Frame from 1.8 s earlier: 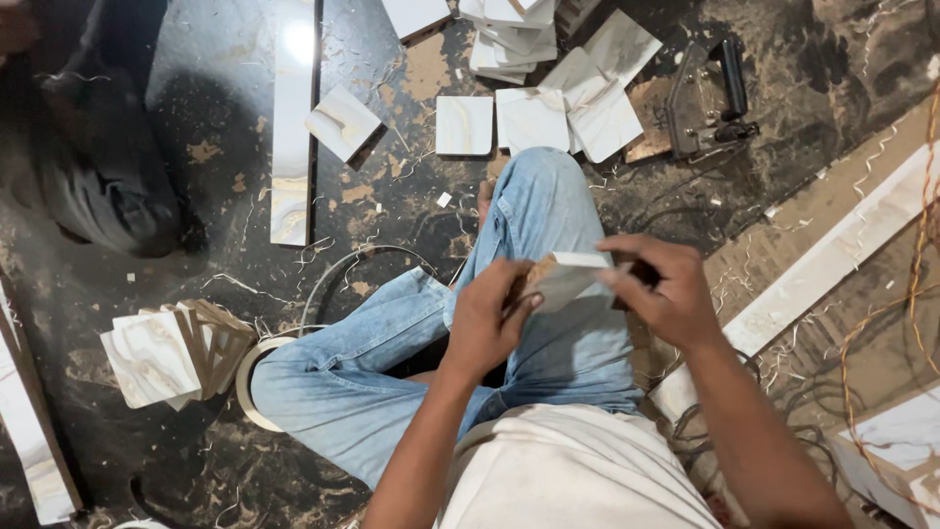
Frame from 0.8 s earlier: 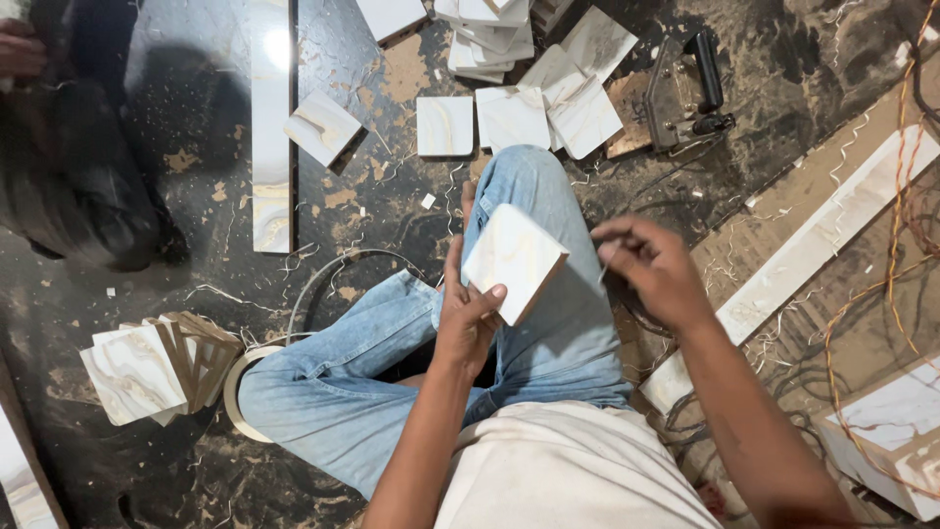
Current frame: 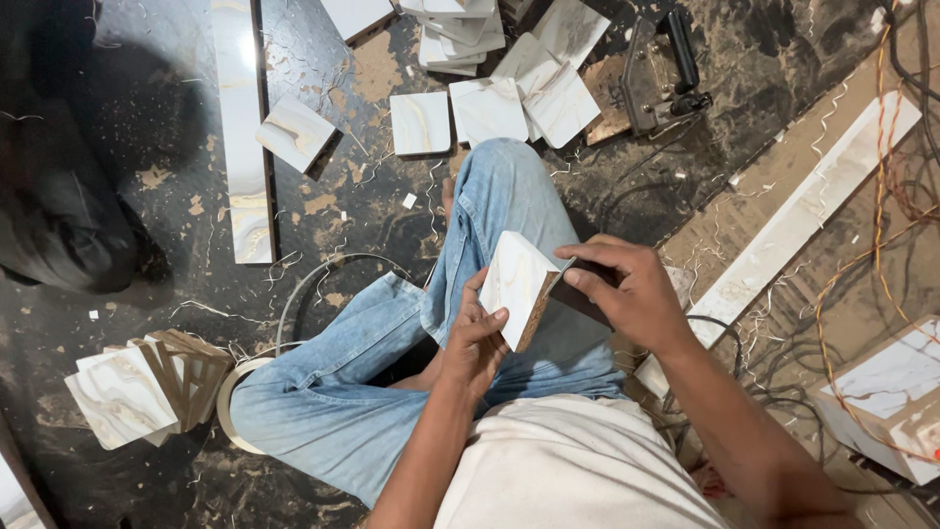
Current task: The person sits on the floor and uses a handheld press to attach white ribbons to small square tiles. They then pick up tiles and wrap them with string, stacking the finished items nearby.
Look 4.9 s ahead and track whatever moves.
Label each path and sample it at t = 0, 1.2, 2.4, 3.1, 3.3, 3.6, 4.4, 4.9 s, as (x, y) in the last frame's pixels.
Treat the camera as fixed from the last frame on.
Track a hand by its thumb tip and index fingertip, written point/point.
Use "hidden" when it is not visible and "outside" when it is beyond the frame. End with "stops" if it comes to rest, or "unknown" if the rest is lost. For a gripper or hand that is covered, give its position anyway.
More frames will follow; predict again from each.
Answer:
dark flat trimming blade: (585, 294) (554, 273) (544, 264) (603, 317) (606, 310) (606, 317) (645, 277) (605, 226)
white marbled square tile: (521, 289) (488, 289) (290, 159) stops
white marbled square tile: (420, 123) (420, 123) (406, 130) (548, 260) (541, 272) (541, 270) (541, 266) (528, 276)
left hand: (508, 312)/(492, 268) (479, 312)/(457, 277) (409, 143)/(387, 144) (509, 283)/(496, 270) (498, 286)/(489, 276) (502, 286)/(489, 265) (504, 276)/(509, 243) (505, 262)/(521, 235)
right hand: (568, 277)/(559, 260) (539, 284)/(533, 267) (524, 248)/(530, 252) (596, 265)/(590, 264) (593, 262)/(587, 258) (591, 273)/(586, 268) (577, 259)/(575, 246) (550, 233)/(549, 227)

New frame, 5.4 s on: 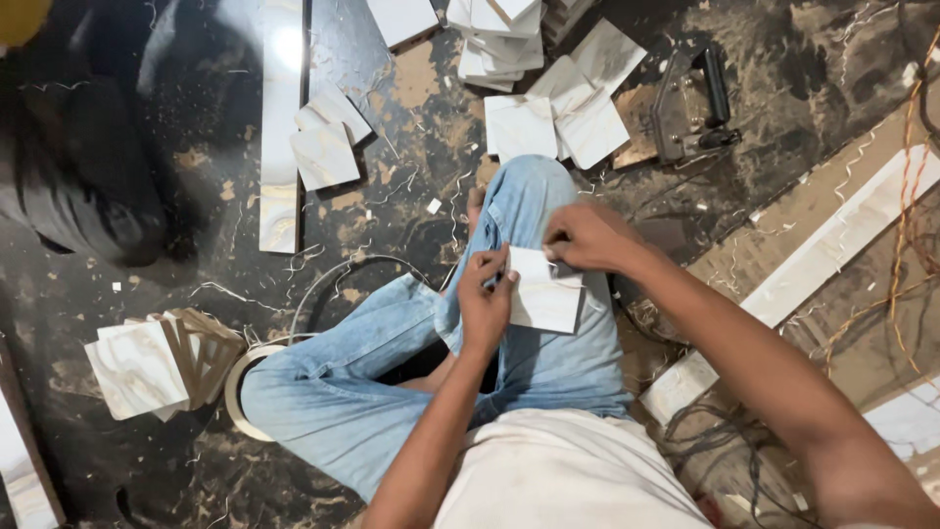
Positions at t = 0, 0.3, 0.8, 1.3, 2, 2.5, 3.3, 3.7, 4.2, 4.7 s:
dark flat trimming blade: (634, 240) (598, 236) (633, 295) (628, 365) (624, 370) (623, 302) (628, 330) (619, 333) (566, 315) (581, 313)
white marbled square tile: (542, 289) (546, 297) (552, 278) (577, 291) (573, 292) (570, 292) (554, 299) (470, 244) (327, 150) (327, 150)
left hand: (516, 278)/(509, 244) (523, 278)/(523, 241) (571, 319)/(587, 284) (585, 332)/(578, 257) (584, 331)/(576, 260) (584, 330)/(577, 258) (522, 277)/(515, 281) (428, 244)/(427, 243) (431, 148)/(415, 130) (492, 117)/(481, 107)
right hand: (548, 255)/(546, 244) (526, 250)/(523, 240) (618, 242)/(614, 248) (620, 313)/(613, 310) (612, 314)/(610, 311) (588, 266)/(588, 258) (584, 274)/(586, 293) (593, 273)/(588, 290) (536, 300)/(553, 310) (564, 287)/(567, 303)

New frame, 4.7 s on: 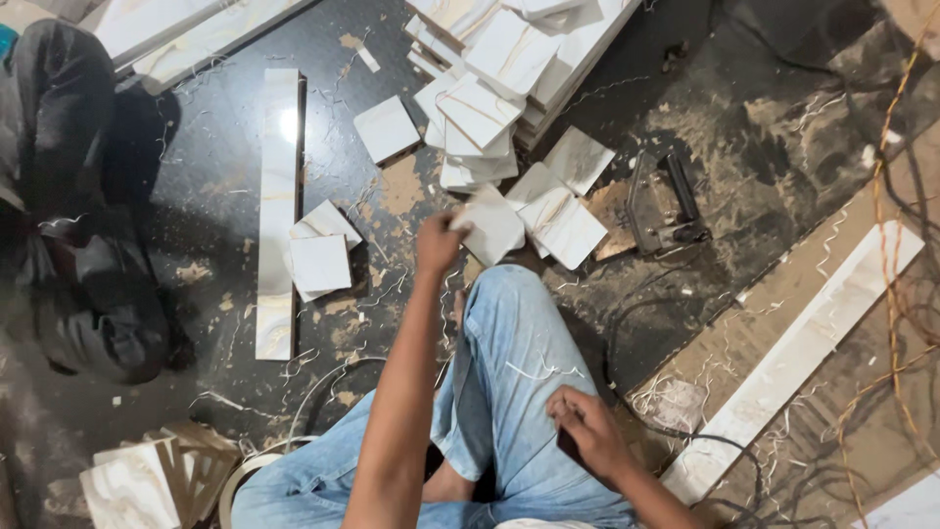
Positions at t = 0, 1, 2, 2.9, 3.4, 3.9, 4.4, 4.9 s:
dark flat trimming blade: (573, 431) (613, 456) (624, 347) (596, 335) (602, 382) (570, 434) (566, 424) (563, 417)
white marbled square tile: (489, 225) (532, 397) (542, 380) (538, 392) (536, 397) (348, 294) (322, 327) (322, 327)
white marbled square tile: (510, 53) (510, 53) (510, 53) (510, 53) (510, 53) (510, 53) (510, 53) (478, 105)
left hand: (474, 226)/(464, 216) (541, 442)/(518, 404) (522, 416)/(514, 387) (504, 389)/(479, 362) (510, 396)/(501, 359) (324, 321)/(303, 310) (493, 105)/(447, 81) (447, 124)/(423, 107)
right hand: (553, 405)/(560, 417) (591, 402)/(588, 395) (565, 356)/(557, 339) (558, 336)/(564, 328) (566, 377)/(567, 366) (546, 419)/(558, 419) (543, 414)/(553, 415) (542, 405)/(553, 407)

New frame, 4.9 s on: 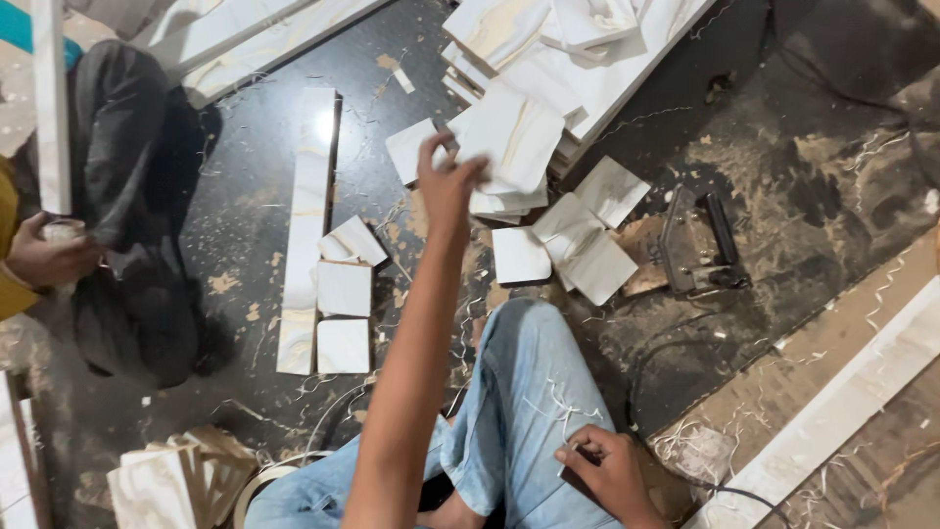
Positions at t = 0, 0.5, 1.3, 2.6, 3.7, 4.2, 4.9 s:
dark flat trimming blade: (582, 467) (622, 505) (617, 527) (662, 393) (555, 391) (548, 378) (552, 389)
white marbled square tile: (511, 140) (529, 411) (569, 440) (550, 441) (359, 296) hidden hidden
white marbled square tile: (411, 148) (411, 148) (411, 148) (411, 148) (411, 148) (426, 144) (397, 316)
left hand: (478, 159)/(455, 138) (544, 453)/(548, 462) (575, 434)/(572, 391) (525, 428)/(511, 393) (329, 283)/(311, 262) (432, 170)/(410, 114) (365, 300)/(373, 293)
right hand: (561, 452)/(572, 455) (610, 449)/(600, 437) (612, 463)/(608, 450) (585, 408)/(579, 387) (535, 374)/(547, 383) (532, 362)/(542, 370) (533, 370)/(544, 380)

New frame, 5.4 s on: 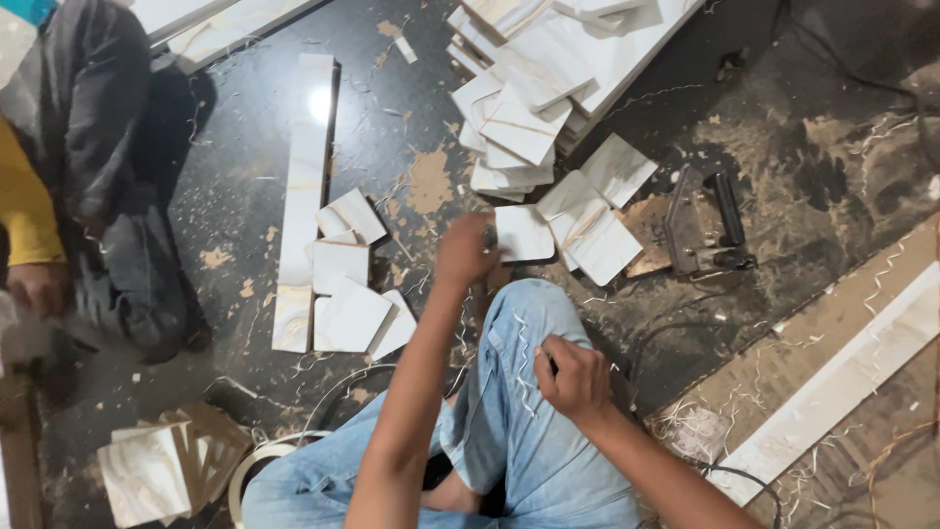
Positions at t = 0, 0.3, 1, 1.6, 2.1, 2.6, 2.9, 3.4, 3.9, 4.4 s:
dark flat trimming blade: (555, 367) (555, 366) (574, 376) (654, 469) (644, 479) (618, 477) (605, 484) (595, 482) (661, 489) (644, 477)
white marbled square tile: (523, 234) (526, 235) (488, 315) (569, 419) (572, 419) (554, 431) (536, 447) (534, 468) (547, 480) (544, 482)
left hand: (503, 253)/(487, 217) (516, 270)/(512, 217) (518, 362)/(464, 336) (561, 415)/(540, 359) (560, 413)/(557, 365) (558, 425)/(525, 373) (543, 430)/(531, 394) (544, 460)/(535, 411) (569, 475)/(543, 427) (563, 470)/(543, 430)
right hand: (539, 347)/(551, 359) (540, 344)/(551, 355) (557, 348)/(547, 342) (640, 419)/(631, 391) (626, 420)/(623, 408) (611, 418)/(600, 410) (587, 449)/(576, 422) (576, 479)/(568, 457) (591, 505)/(578, 486) (585, 506)/(568, 488)

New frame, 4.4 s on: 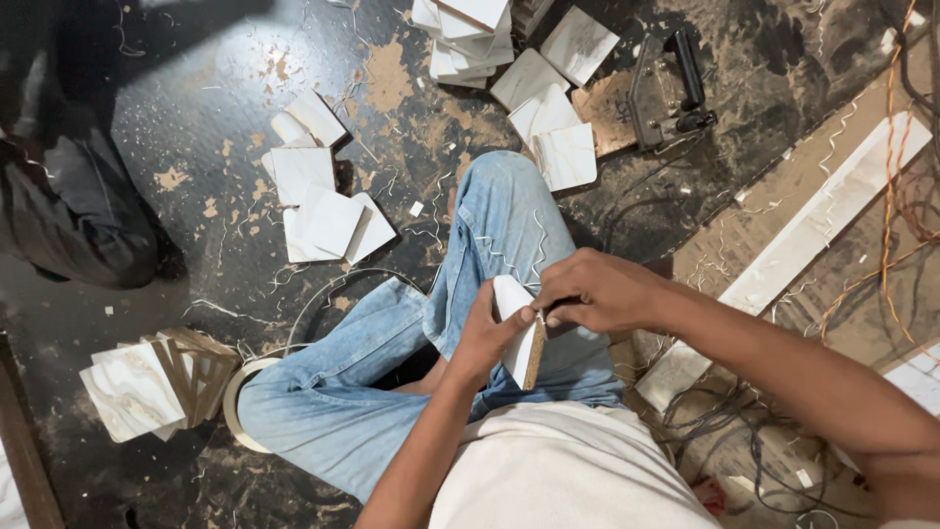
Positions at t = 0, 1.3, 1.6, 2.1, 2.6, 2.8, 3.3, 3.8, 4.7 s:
dark flat trimming blade: (605, 291) (601, 322) (630, 286) (630, 231) (616, 241) (609, 228) (565, 239) (538, 257) (530, 251)
white marbled square tile: (519, 331) (526, 279) (527, 275) (523, 282) (507, 281) (509, 275) (496, 278) (311, 215) (282, 245)
left hand: (534, 311)/(516, 290) (520, 266)/(501, 232) (533, 261)/(520, 224) (557, 267)/(541, 242) (484, 276)/(480, 243) (487, 267)/(489, 232) (475, 262)/(449, 222) (307, 227)/(269, 218) outside
right hand: (553, 325)/(537, 314) (575, 281)/(573, 274) (570, 276)/(564, 265) (562, 247)/(553, 238) (549, 251)/(546, 241) (531, 244)/(528, 231) (528, 191)/(525, 201) (522, 239)/(532, 241) (517, 234)/(526, 238)

